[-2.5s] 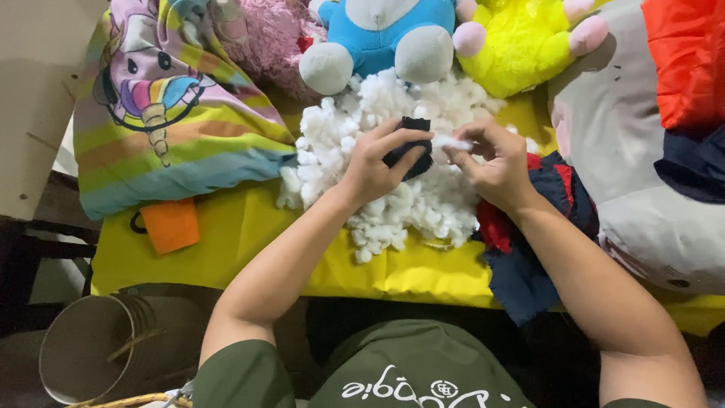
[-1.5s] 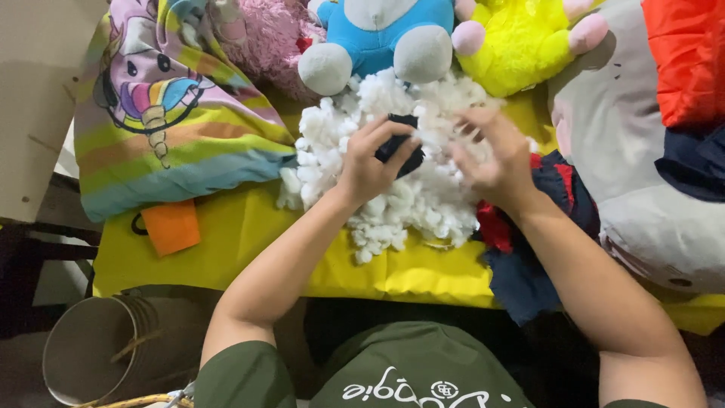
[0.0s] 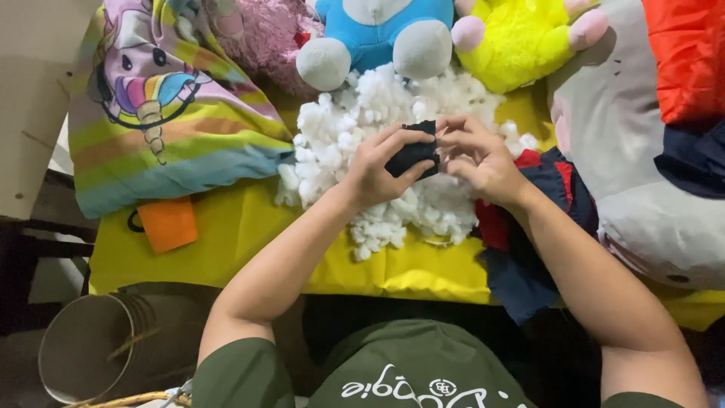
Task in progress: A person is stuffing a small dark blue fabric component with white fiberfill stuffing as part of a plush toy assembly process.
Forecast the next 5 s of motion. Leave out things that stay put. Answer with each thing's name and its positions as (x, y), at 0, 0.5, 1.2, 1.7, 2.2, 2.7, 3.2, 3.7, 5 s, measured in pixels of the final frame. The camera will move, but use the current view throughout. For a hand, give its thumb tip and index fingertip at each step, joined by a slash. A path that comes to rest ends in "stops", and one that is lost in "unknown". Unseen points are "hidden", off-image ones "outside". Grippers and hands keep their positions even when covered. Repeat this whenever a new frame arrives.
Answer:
small dark blue fabric pouch: (412, 151) (416, 156) (396, 132) (401, 136) stops
left hand: (429, 162)/(432, 139) (442, 172)/(445, 133) (405, 129)/(392, 118) (413, 136)/(402, 126) stops
right hand: (441, 165)/(433, 147) (422, 174)/(420, 164) (476, 116)/(466, 105) (478, 113)/(480, 107) (451, 138)/(460, 126) (457, 113)/(470, 112) (490, 106)/(476, 109) (477, 122)/(475, 113) (470, 134)/(478, 142)

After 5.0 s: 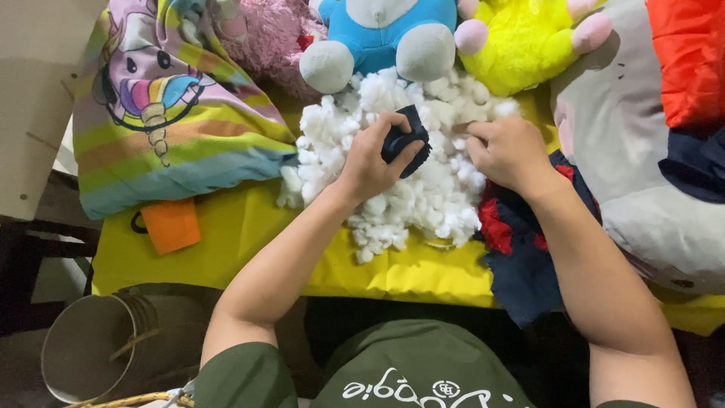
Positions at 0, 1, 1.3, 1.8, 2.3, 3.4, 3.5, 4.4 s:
tuft of white fiberfill: hidden (455, 126) (447, 133) (447, 137) (438, 145) (453, 127) (455, 125) (431, 142)
left hand: (418, 142)/(406, 129) (419, 147)/(409, 130) (417, 145)/(410, 130) (405, 138)/(406, 114) (427, 151)/(430, 134) (413, 144)/(407, 93) (417, 146)/(408, 95) (426, 161)/(421, 114)
right hand: (473, 136)/(481, 145) (454, 130)/(455, 113) (445, 134)/(454, 121) (445, 137)/(447, 131) (436, 141)/(433, 138) (461, 127)/(462, 124) (461, 125)/(467, 122) (435, 153)/(434, 141)

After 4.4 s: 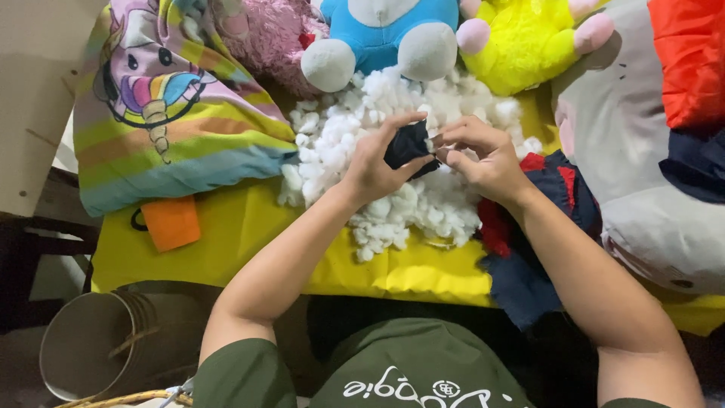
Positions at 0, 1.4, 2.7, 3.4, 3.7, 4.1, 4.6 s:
small dark blue fabric pouch: (410, 148) (410, 143) (406, 141) (408, 143) (407, 143) (412, 151) (415, 164)
left hand: (427, 159)/(422, 112) (431, 158)/(423, 107) (416, 141)/(410, 106) (418, 141)/(413, 107) (417, 141)/(412, 107) (425, 158)/(422, 114) (436, 163)/(449, 127)
right hand: (436, 151)/(435, 140) (432, 149)/(439, 144) (490, 149)/(467, 129) (467, 156)/(453, 132) (480, 131)/(474, 118) (497, 106)/(491, 100) (439, 155)/(425, 149)

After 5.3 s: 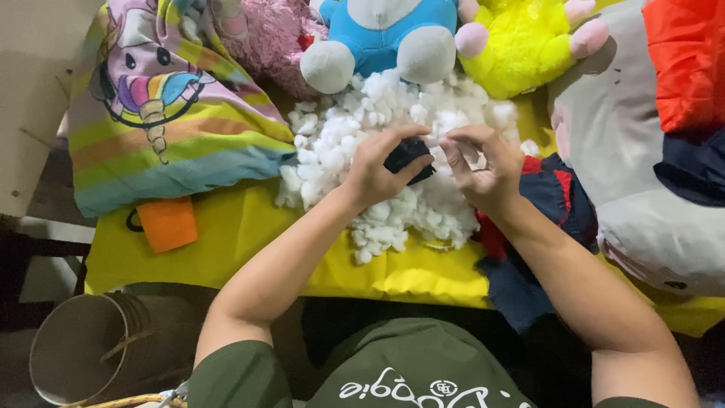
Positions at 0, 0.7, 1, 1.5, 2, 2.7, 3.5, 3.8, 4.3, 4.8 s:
small dark blue fabric pouch: (408, 159) (408, 160) (408, 160) (406, 153) (409, 156) (408, 152) (415, 144) (417, 150) (446, 141) (430, 145)
tuft of white fiberfill: (435, 143) (440, 138) (440, 146) (463, 119) (433, 145) hidden hidden hidden hidden hidden
left hand: (429, 154)/(430, 129) (425, 144)/(431, 139) (428, 150)/(432, 136) (429, 158)/(410, 111) (431, 163)/(415, 123) (433, 173)/(417, 121) (426, 155)/(418, 126) (429, 160)/(421, 127) (419, 148)/(418, 127) (428, 153)/(428, 133)
right hand: (444, 139)/(451, 137) (444, 133)/(457, 127) (423, 150)/(430, 136) (456, 123)/(473, 109) (432, 148)/(449, 132) (435, 163)/(428, 145) (430, 167)/(431, 142) (425, 176)/(428, 148) (465, 130)/(463, 130) (437, 150)/(449, 139)

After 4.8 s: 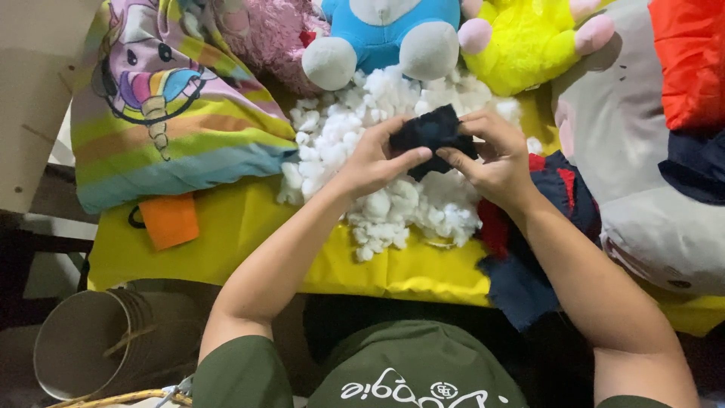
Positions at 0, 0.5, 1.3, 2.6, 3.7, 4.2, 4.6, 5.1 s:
small dark blue fabric pouch: (432, 142) (418, 150) (427, 143) (424, 155) (429, 149) stops
left hand: (430, 150)/(430, 129) (428, 151)/(423, 140) (425, 138)/(424, 129) (427, 139)/(426, 134) (423, 138)/(423, 130) (431, 158)/(423, 130) (426, 148)/(423, 142) (426, 141)/(425, 130)
right hand: (439, 147)/(451, 135) (440, 146)/(442, 139) (435, 152)/(446, 132) (426, 163)/(432, 154) (442, 153)/(448, 137) (436, 153)/(446, 146) (443, 152)/(441, 141) (442, 147)/(445, 147)

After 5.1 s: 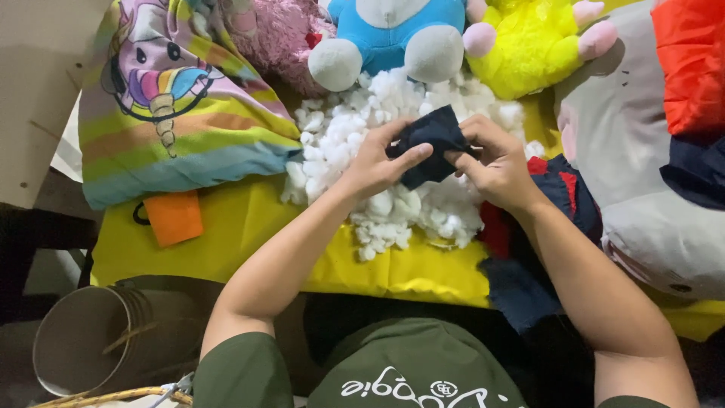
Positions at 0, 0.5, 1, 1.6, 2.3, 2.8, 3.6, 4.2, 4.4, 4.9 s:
small dark blue fabric pouch: (429, 146) (431, 153) (432, 145) (429, 149) (421, 165) (458, 135) (400, 131) (405, 153) (404, 158) (414, 160)
tuft of white fiberfill: hidden hidden hidden hidden hidden hidden hidden (480, 120) (449, 125) (435, 140)
left hand: (431, 142)/(429, 132) (427, 143)/(427, 137) (422, 133)/(427, 128) (422, 136)/(428, 130) (429, 137)/(440, 128) (387, 144)/(398, 137) (391, 107)/(399, 112) (409, 133)/(415, 124) (418, 133)/(424, 118) (422, 144)/(436, 130)
right hand: (446, 149)/(449, 148) (439, 157)/(440, 146) (439, 153)/(454, 125) (440, 151)/(446, 141) (424, 167)/(424, 155) (468, 133)/(470, 132) (469, 127)/(476, 110) (484, 125)/(479, 115) (467, 133)/(462, 131) (455, 137)/(447, 141)

